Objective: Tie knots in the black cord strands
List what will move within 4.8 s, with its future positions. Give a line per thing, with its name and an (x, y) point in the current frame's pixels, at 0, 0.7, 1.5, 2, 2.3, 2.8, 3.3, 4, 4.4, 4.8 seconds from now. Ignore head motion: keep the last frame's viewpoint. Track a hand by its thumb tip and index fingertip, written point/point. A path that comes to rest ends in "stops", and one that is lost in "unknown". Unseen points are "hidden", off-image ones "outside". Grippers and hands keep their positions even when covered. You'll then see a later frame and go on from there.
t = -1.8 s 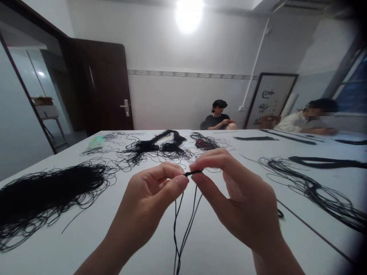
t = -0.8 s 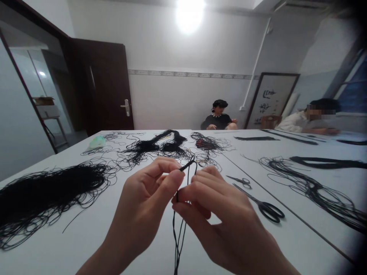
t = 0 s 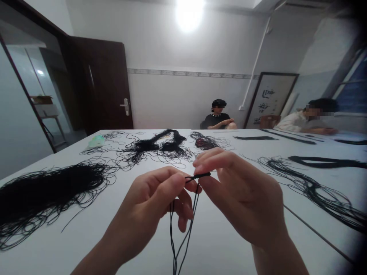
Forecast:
black cord with knotted section: (194, 179) (181, 168) (175, 165) (187, 167) (187, 171) (190, 178) (188, 178) (187, 167) (183, 167) (181, 164)
left hand: (186, 170)/(196, 194) (179, 172)/(176, 182) (172, 169)/(171, 181) (173, 175)/(178, 177) (172, 175)/(180, 172) (168, 177)/(187, 176) (183, 178)/(185, 190) (188, 174)/(187, 184) (184, 172)/(187, 180) (183, 171)/(184, 183)
right hand: (201, 177)/(200, 176) (185, 189)/(190, 193) (178, 194)/(182, 207) (209, 149)/(210, 153) (196, 179)/(190, 166) (195, 177)/(190, 179) (193, 178)/(193, 181) (195, 174)/(198, 166) (179, 182)/(190, 197) (184, 188)/(184, 206)

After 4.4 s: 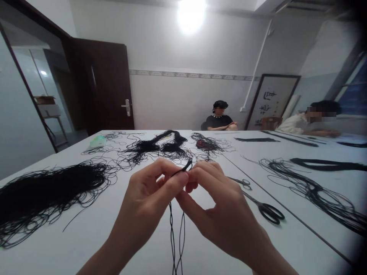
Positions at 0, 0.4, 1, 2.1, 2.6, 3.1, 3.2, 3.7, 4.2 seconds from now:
black cord with knotted section: (186, 167) (184, 164) (182, 187) (165, 178) (137, 168) (136, 171) (149, 178) (169, 177) (177, 169)
left hand: (187, 171)/(190, 180) (186, 171)/(187, 183) (176, 163)/(177, 181) (148, 164)/(136, 163) (107, 147)/(108, 156) (111, 146)/(112, 155) (127, 150)/(119, 168) (139, 154)/(135, 181) (182, 175)/(180, 180)
right hand: (182, 182)/(193, 197) (186, 188)/(186, 205) (198, 183)/(203, 198) (201, 152)/(212, 159) unknown

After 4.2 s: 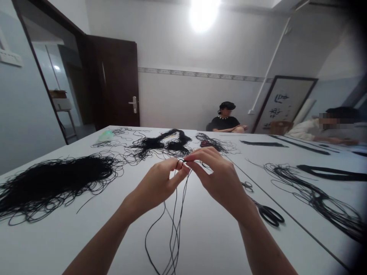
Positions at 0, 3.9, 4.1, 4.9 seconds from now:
black cord with knotted section: (183, 164) (226, 224) outside hidden
right hand: (188, 160)/(186, 163) (258, 133)/(238, 158) (226, 235)/(205, 243) unknown

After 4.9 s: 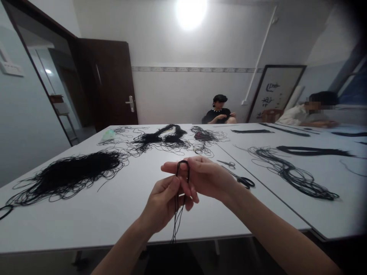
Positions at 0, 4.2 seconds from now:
black cord with knotted section: (183, 176) (187, 166)
left hand: (183, 177)/(187, 199) (164, 208)/(170, 214)
right hand: (187, 159)/(169, 169) (177, 115)/(177, 115)

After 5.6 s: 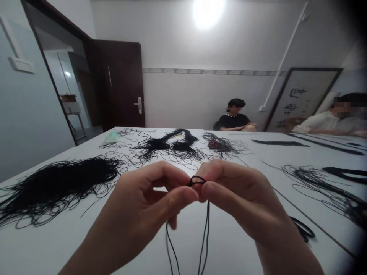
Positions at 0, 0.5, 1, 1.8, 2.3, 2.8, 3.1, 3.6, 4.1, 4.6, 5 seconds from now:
black cord with knotted section: (195, 183) (193, 190) (194, 191) (187, 167) (163, 151) (191, 167) (191, 168) (188, 170) (194, 172) (186, 163) (196, 166)
left hand: (198, 190)/(194, 193) (189, 185)/(191, 202) (191, 183)/(193, 203) (187, 165)/(182, 179) (156, 145)/(158, 146) (192, 165)/(192, 170) (194, 170)/(191, 175) (187, 163)/(186, 168) (196, 175)/(194, 182) (183, 160)/(183, 165) (190, 170)/(192, 171)
right hand: (198, 184)/(200, 195) (197, 185)/(201, 199) (198, 182)/(201, 197) (194, 170)/(189, 163) (198, 165)/(196, 169) (201, 165)/(200, 168) (200, 166)/(199, 169) (198, 165)/(203, 169) (195, 164)/(195, 167) (186, 168)/(185, 166) (194, 162)/(190, 168)

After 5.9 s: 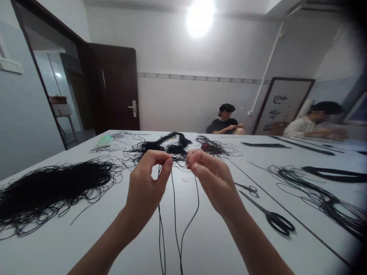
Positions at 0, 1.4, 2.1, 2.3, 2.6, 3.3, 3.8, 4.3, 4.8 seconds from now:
black cord with knotted section: (173, 163) (144, 166) (175, 168) (184, 178) (182, 173) (172, 169) (170, 165) (184, 174) (191, 180)
left hand: (168, 160)/(169, 161) (148, 151)/(150, 153) (173, 160)/(172, 165) (185, 178)/(184, 184) (183, 168)/(181, 175) (173, 157)/(171, 163) (170, 155)/(169, 160) (185, 170)/(184, 176) (193, 179)/(190, 186)
right hand: (194, 163)/(192, 169) outside/(219, 271) (183, 166)/(185, 170) (189, 157)/(188, 159) (190, 155)/(189, 159) (180, 171)/(176, 174) (178, 166)/(177, 170) (191, 156)/(192, 166) (198, 150)/(198, 160)

